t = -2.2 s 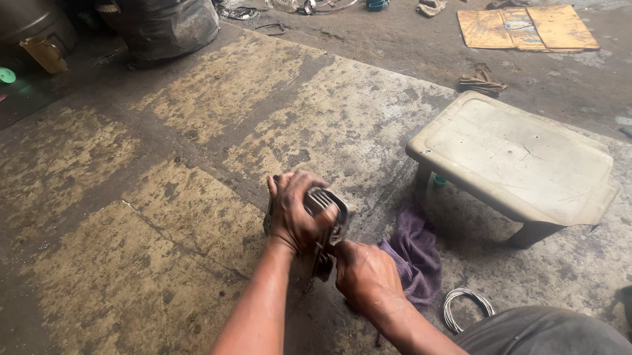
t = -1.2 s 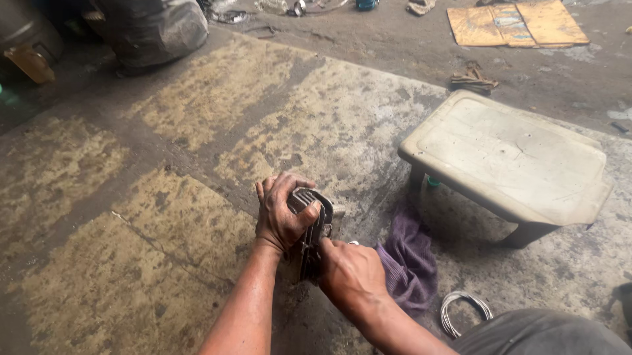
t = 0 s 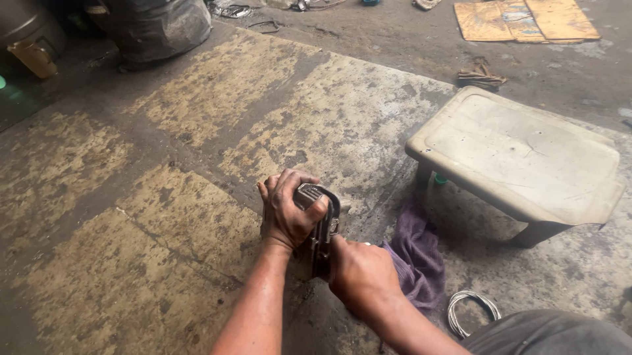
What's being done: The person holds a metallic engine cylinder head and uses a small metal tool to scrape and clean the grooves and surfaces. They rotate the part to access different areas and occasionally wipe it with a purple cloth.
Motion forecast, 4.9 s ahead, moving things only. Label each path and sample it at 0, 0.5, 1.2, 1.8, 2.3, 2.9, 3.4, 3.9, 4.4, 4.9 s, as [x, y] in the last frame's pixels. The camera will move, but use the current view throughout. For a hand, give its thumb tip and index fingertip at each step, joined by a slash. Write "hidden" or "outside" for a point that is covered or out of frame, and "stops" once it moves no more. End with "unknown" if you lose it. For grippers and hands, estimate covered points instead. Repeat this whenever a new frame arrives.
small metal scraper tool: hidden [336, 247] [345, 236] [330, 234] [342, 240] [335, 236] [329, 233] [328, 227] hidden hidden
right hand: [339, 255]/[342, 254] [336, 244]/[335, 242] [342, 240]/[338, 239] [341, 233]/[335, 240] [335, 248]/[333, 247] [329, 237]/[332, 238] [333, 227]/[337, 245] [331, 236]/[338, 238] [321, 230]/[325, 232] [321, 231]/[329, 233]

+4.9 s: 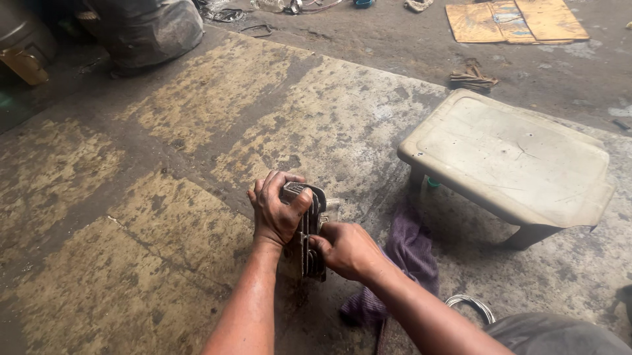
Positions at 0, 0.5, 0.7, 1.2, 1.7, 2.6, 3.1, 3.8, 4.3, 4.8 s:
small metal scraper tool: hidden hidden hidden hidden [334, 247] [347, 226] [347, 233] [347, 210] stops
left hand: [310, 193]/[300, 186] [319, 197]/[305, 186] [322, 203]/[307, 191] [322, 202]/[305, 189] [316, 197]/[303, 188] [319, 193]/[304, 187] [321, 190]/[305, 186] stops
right hand: [314, 238]/[322, 239] [324, 236]/[326, 245] [320, 245]/[324, 256] [318, 243]/[320, 243] [335, 236]/[333, 239] [340, 233]/[337, 236] [343, 241]/[339, 237] [346, 219]/[347, 220] [348, 223]/[340, 212] [350, 228]/[345, 220]

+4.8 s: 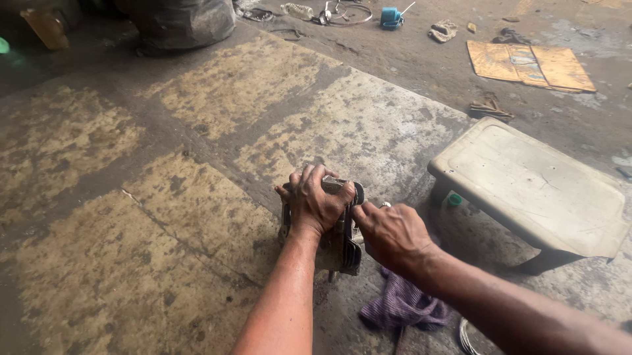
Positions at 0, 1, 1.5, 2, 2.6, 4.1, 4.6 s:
finned metal engine cylinder head: [327, 230] [335, 233] [350, 253] [363, 248] [339, 241] [350, 219] [351, 222]
small metal scraper tool: [369, 209] [465, 288] hidden hidden hidden [384, 213] [385, 217]
left hand: [355, 182]/[335, 178] [367, 193]/[342, 177] [407, 257]/[395, 228] [354, 236]/[321, 209] [332, 232]/[299, 200] [363, 253]/[341, 198] [362, 255]/[342, 199]
right hand: [375, 226]/[369, 218] [456, 294]/[448, 288] [424, 229]/[419, 226] [396, 267]/[394, 218] [372, 265]/[377, 236] [386, 219]/[386, 217] [382, 224]/[381, 223]

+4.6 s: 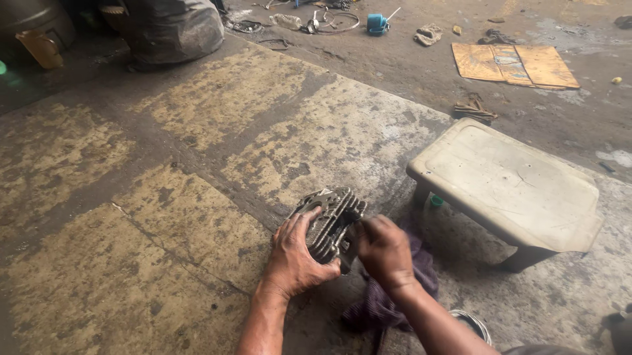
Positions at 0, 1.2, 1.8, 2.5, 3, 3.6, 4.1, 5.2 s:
small metal scraper tool: [357, 223] hidden hidden hidden [357, 214] [363, 223] [349, 243] [362, 213]
left hand: [336, 262]/[316, 207] [346, 264]/[314, 207] [345, 267]/[318, 208] [346, 265]/[319, 206] [344, 263]/[320, 206] [341, 261]/[319, 204] [341, 275]/[318, 209] [330, 280]/[318, 212]
right hand: [355, 230]/[354, 229] [351, 227]/[350, 232] [361, 229]/[359, 234] [357, 217]/[346, 225] [357, 213]/[355, 232] [365, 228]/[371, 234] [358, 239]/[359, 235] [375, 233]/[350, 224]

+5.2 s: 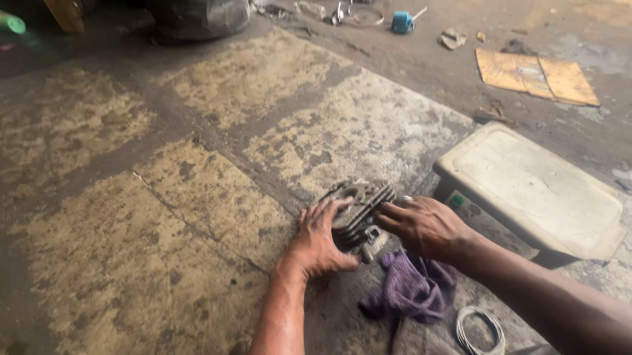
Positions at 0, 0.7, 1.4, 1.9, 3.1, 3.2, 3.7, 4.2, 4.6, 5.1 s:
small metal scraper tool: [391, 204] [417, 203] [404, 208] [392, 226] [374, 222] [372, 222] [380, 216] [388, 210] [376, 220] [378, 224]
right hand: [402, 224]/[378, 214] [407, 214]/[395, 208] [410, 207]/[405, 211] [402, 230]/[402, 234] [392, 211]/[385, 225] [388, 211]/[383, 223] [386, 213]/[379, 223] [387, 214]/[385, 223] [382, 215]/[378, 224] [374, 223]/[374, 231]

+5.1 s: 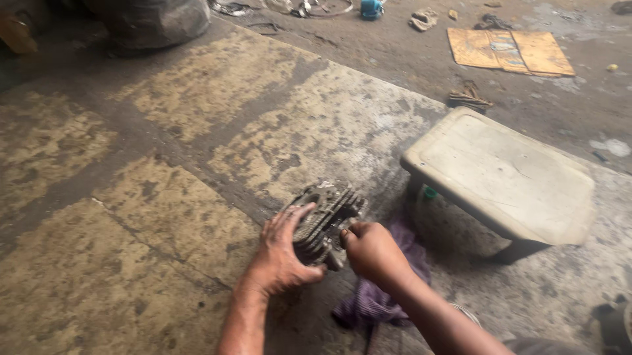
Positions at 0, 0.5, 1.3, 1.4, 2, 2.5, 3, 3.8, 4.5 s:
small metal scraper tool: [345, 232] [342, 229] [338, 225] [347, 217] [333, 224] [341, 215] [348, 207] [333, 225] [331, 222]
left hand: [320, 271]/[309, 202] [319, 270]/[309, 202] [317, 266]/[307, 199] [317, 265]/[305, 198] [317, 262]/[307, 198] [319, 260]/[311, 197] [313, 266]/[306, 199] [311, 264]/[308, 198] [307, 263]/[307, 197]
right hand: [340, 231]/[342, 239] [353, 211]/[355, 219] [342, 222]/[345, 228] [347, 216]/[350, 222] [334, 221]/[346, 233] [339, 218]/[346, 227] [348, 215]/[347, 217] [334, 219]/[338, 226] [332, 219]/[336, 233]

